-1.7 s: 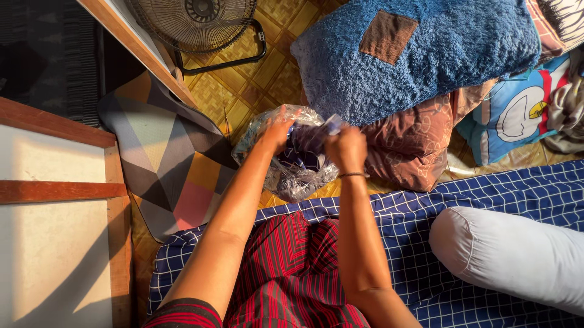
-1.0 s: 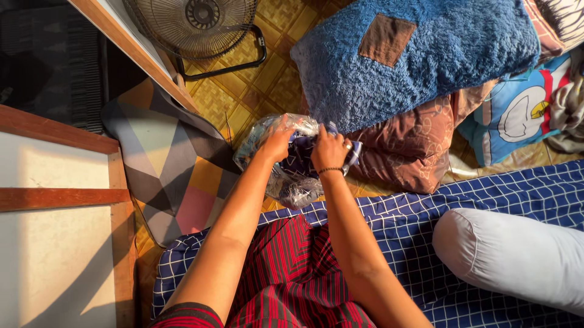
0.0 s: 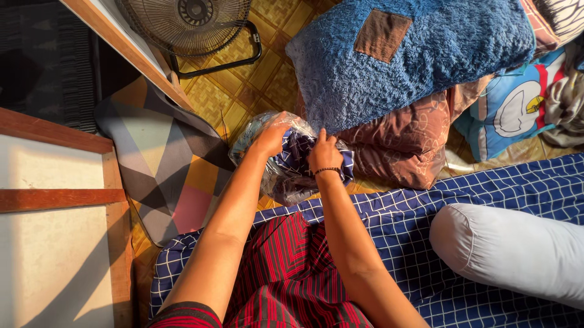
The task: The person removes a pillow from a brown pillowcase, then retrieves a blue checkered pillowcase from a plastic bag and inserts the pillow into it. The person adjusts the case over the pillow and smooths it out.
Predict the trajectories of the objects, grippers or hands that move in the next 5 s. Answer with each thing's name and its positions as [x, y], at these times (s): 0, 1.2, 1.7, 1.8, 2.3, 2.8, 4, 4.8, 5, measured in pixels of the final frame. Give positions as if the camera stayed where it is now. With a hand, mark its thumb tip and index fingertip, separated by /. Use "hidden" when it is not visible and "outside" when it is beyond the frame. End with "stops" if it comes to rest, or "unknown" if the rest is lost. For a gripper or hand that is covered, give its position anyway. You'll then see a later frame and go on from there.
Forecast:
clear plastic bag of linens: [278, 162] [273, 153] [262, 109] [258, 106] [258, 97] stops
blue checkered pillowcase: [301, 152] [316, 129] [298, 123] [300, 120] [295, 125] [312, 215] [326, 230] [330, 242] [331, 248]
left hand: [276, 141]/[294, 123] [260, 135]/[279, 104] [273, 101]/[289, 68] [275, 107]/[288, 71] [265, 112]/[277, 107] [331, 177]/[332, 161] [338, 196]/[339, 185] [348, 194]/[346, 197] [338, 186]/[336, 191]
right hand: [316, 147]/[325, 128] [334, 116]/[342, 114] [304, 117]/[309, 112] [307, 113]/[312, 106] [311, 130]/[309, 119] [337, 153]/[351, 137] [438, 160]/[418, 170] [386, 171]/[397, 159] [365, 196]/[368, 190]

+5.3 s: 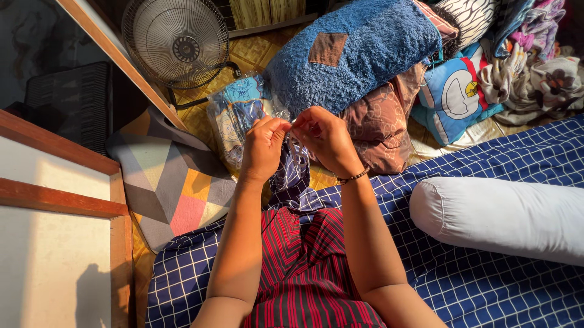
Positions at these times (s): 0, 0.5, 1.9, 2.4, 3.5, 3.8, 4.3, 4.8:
left hand: [286, 125]/[286, 126] [294, 129]/[294, 123] [297, 138]/[294, 129] [299, 146]/[297, 140] [276, 125]/[287, 126] [305, 144]/[297, 134] [300, 136]/[294, 136] [262, 121]/[272, 125]
right hand: [294, 133]/[299, 127] [302, 137]/[306, 127] [306, 138]/[307, 135] [306, 144]/[306, 141] [312, 130]/[314, 132] [306, 131]/[309, 133] stops

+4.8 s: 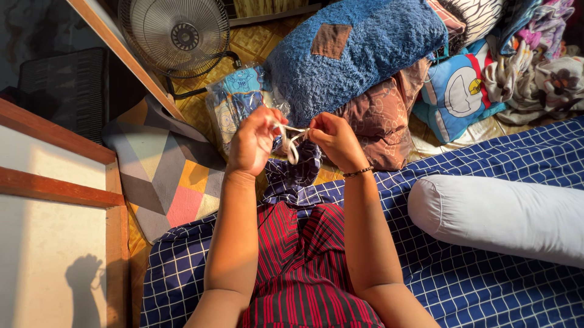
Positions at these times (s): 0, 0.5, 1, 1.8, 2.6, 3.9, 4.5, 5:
blue checkered pillowcase: [295, 169] [294, 170] [290, 165] [286, 154] [287, 151] [290, 137] [297, 158] [289, 158]
left hand: [263, 117]/[273, 122] [271, 135]/[267, 126] [287, 131]/[287, 135] [255, 137]/[255, 123] [226, 137]/[233, 132] [268, 116]/[271, 111] [288, 147]/[283, 153] [256, 90]/[263, 87]
right hand: [309, 132]/[311, 133] [311, 130]/[312, 131] [296, 129]/[301, 127] [322, 131]/[310, 127] [357, 123]/[348, 120] [296, 133]/[315, 88] [287, 120]/[290, 107] [309, 143]/[311, 144]

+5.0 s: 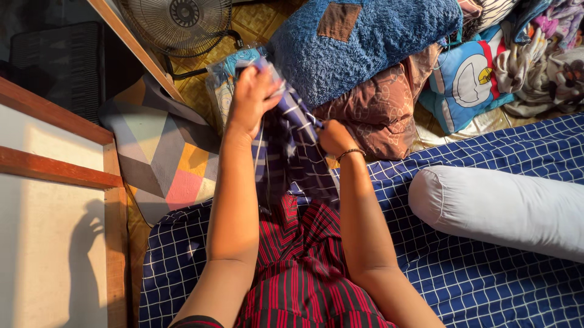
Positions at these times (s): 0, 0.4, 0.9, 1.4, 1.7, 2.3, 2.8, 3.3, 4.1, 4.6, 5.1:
blue checkered pillowcase: [294, 146] [299, 167] [301, 152] [319, 165] [314, 168] [294, 149] [263, 131] [260, 106] [291, 115] [352, 140] [319, 142]
white bolster pillow: [502, 210] [502, 210] [502, 210] [502, 210] [502, 210] [502, 210] [502, 210] [502, 210] [502, 210] [502, 210] [526, 206]
left hand: [265, 71]/[271, 69] [298, 123]/[302, 126] [260, 95]/[273, 94] [300, 100]/[304, 99] [290, 110]/[296, 106] [254, 118]/[253, 104] [213, 95]/[220, 85] [234, 66]/[240, 68] [283, 90]/[275, 74] [356, 123]/[345, 97] [373, 155]/[364, 138]
right hand: [314, 131]/[317, 132] [315, 103]/[308, 91] [319, 112]/[318, 105] [310, 121]/[307, 108] [299, 124]/[307, 120] [307, 119]/[305, 118] [326, 83]/[330, 73] [261, 85]/[262, 81] [315, 109]/[339, 96] [382, 136]/[399, 135] [398, 182]/[406, 195]

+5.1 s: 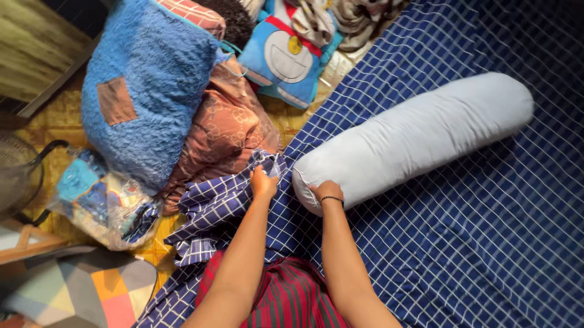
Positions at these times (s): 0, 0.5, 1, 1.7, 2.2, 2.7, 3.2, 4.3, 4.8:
blue checkered pillowcase: [224, 202] [226, 201] [240, 163] [207, 248] [227, 286] [241, 258] [219, 283] [211, 281] [210, 262]
white bolster pillow: [415, 138] [423, 132] [353, 129] [337, 172] [362, 215] [353, 201] [342, 248] [347, 227] [347, 216]
left hand: [276, 176]/[260, 166] [275, 164]/[266, 151] [230, 119]/[252, 131] [222, 189]/[228, 193] [242, 233]/[248, 228] [230, 248]/[219, 231] [223, 241]/[228, 224] [225, 244]/[228, 238] [214, 254]/[221, 249]
right hand: [310, 186]/[325, 188] [329, 159]/[333, 163] [306, 129]/[306, 140] [263, 186]/[261, 172] [274, 259]/[267, 229] [267, 226]/[280, 201] [251, 295]/[268, 281] [233, 220]/[222, 215] [237, 195]/[242, 191]

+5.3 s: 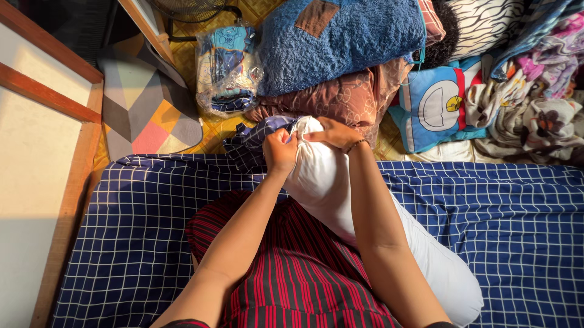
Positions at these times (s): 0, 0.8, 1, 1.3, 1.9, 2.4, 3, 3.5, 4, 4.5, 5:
blue checkered pillowcase: [252, 142] [281, 127] [290, 114] [295, 109] [286, 124] [294, 124] [314, 108] [309, 111] [307, 122] [326, 109] [336, 120]
white bolster pillow: [388, 223] [388, 221] [376, 213] [373, 208] [380, 216] [392, 228] [382, 216] [377, 213] [388, 224] [394, 218] [383, 215]
left hand: [295, 132]/[284, 144] [291, 135]/[290, 128] [272, 118]/[264, 117] [292, 146]/[289, 134] [301, 149]/[292, 131] [320, 136]/[316, 138] [291, 133]/[282, 123] [302, 163]/[298, 160] [332, 169]/[323, 171] [306, 113]/[307, 117] [300, 135]/[304, 132]
right hand: [305, 137]/[317, 118] [329, 115]/[334, 108] [335, 113]/[339, 102] [360, 88]/[364, 82] [332, 139]/[346, 98] [327, 131]/[343, 108] [358, 113]/[361, 105] [357, 99]/[358, 90] [350, 105]/[350, 97] [318, 139]/[322, 130] [396, 105]/[388, 115]

